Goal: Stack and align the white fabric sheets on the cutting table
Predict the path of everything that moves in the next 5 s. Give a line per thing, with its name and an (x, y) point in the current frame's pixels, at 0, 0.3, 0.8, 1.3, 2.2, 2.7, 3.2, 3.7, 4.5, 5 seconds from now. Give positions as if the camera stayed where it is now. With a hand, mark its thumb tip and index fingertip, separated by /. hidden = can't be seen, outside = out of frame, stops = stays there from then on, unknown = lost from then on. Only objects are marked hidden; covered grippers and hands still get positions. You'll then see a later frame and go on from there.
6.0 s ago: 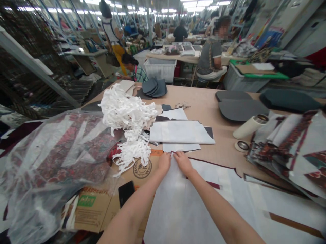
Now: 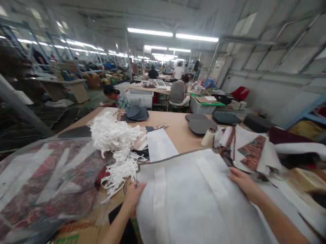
white fabric sheet with gray edge: (191, 207) (181, 222) (179, 221) (180, 217) (180, 218) (181, 218) (179, 216) (178, 217) (180, 221) (178, 223)
left hand: (146, 184)/(146, 182) (142, 197)/(141, 195) (191, 180)/(193, 177) (196, 176)/(198, 174) (198, 177)/(199, 177) (198, 178)/(199, 178) (189, 173)/(188, 172) (188, 176)/(188, 176) (175, 180)/(176, 179) (163, 179)/(164, 179)

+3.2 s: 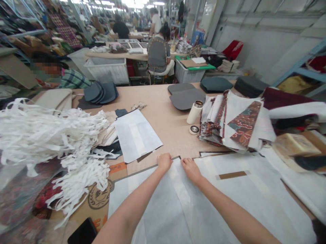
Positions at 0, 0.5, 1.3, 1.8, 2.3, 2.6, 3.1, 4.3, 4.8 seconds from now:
white fabric sheet with gray edge: (160, 212) (159, 213) (162, 217) (160, 220) (159, 221) (159, 220) (158, 220) stops
left hand: (171, 160)/(171, 159) (171, 164)/(171, 162) (155, 172)/(157, 169) (140, 174)/(142, 173) (128, 179)/(131, 177) (127, 178)/(130, 176) (124, 183)/(128, 181) (111, 192)/(115, 189) (111, 194)/(116, 188)
right hand: (184, 164)/(180, 162) (179, 160)/(175, 159) (175, 166)/(170, 163) (148, 172)/(145, 171) (151, 172)/(148, 172) (135, 176)/(134, 176) (133, 182)/(129, 180) (119, 179)/(119, 180) (118, 189)/(111, 188)

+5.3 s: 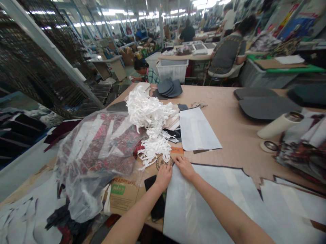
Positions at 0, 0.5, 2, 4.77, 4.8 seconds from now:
white fabric sheet with gray edge: (210, 210) (210, 209) (195, 197) hidden hidden
white fabric sheet with black edge: (198, 130) (198, 130) hidden (253, 204) (239, 198)
left hand: (170, 171)/(172, 167) (174, 162)/(176, 162) (172, 202)/(173, 185) outside/(285, 131) (290, 175)/(251, 129)

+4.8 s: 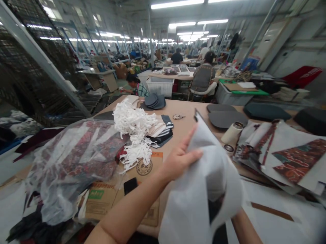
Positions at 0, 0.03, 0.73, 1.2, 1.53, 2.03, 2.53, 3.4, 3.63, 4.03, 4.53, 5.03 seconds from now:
white fabric sheet with black edge: (201, 186) (193, 184) (181, 202) (180, 199) (179, 195) (179, 193) (179, 193) (180, 193) (180, 193) (181, 195) stops
left hand: (200, 151)/(192, 128) (189, 149)/(182, 128) (153, 167)/(150, 158) (176, 167)/(179, 164) (204, 166)/(206, 166) (205, 164)/(207, 163) (205, 165)/(207, 163) (206, 167)/(208, 167) (206, 167)/(207, 167) (205, 164)/(206, 165) (197, 160)/(198, 161) (196, 163)/(196, 164)
right hand: (220, 177)/(212, 176) (220, 177)/(212, 176) (221, 181)/(218, 178) (209, 169)/(209, 166) (209, 168)/(207, 166) (209, 168)/(207, 165) (209, 168)/(207, 164) (212, 172)/(209, 169) (211, 172)/(208, 167) (212, 170)/(209, 170) (207, 162)/(203, 161) (205, 166)/(200, 162)

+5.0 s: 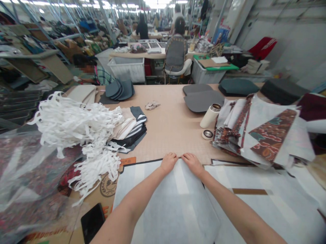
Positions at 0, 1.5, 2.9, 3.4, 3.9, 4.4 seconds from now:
left hand: (176, 160)/(177, 160) (151, 166)/(153, 164) (128, 169)/(129, 165) (125, 171)/(128, 171) stops
right hand: (186, 161)/(180, 158) (168, 165)/(163, 162) (136, 162)/(135, 163) (132, 168)/(129, 166) (132, 169)/(129, 166) (131, 169)/(125, 166)

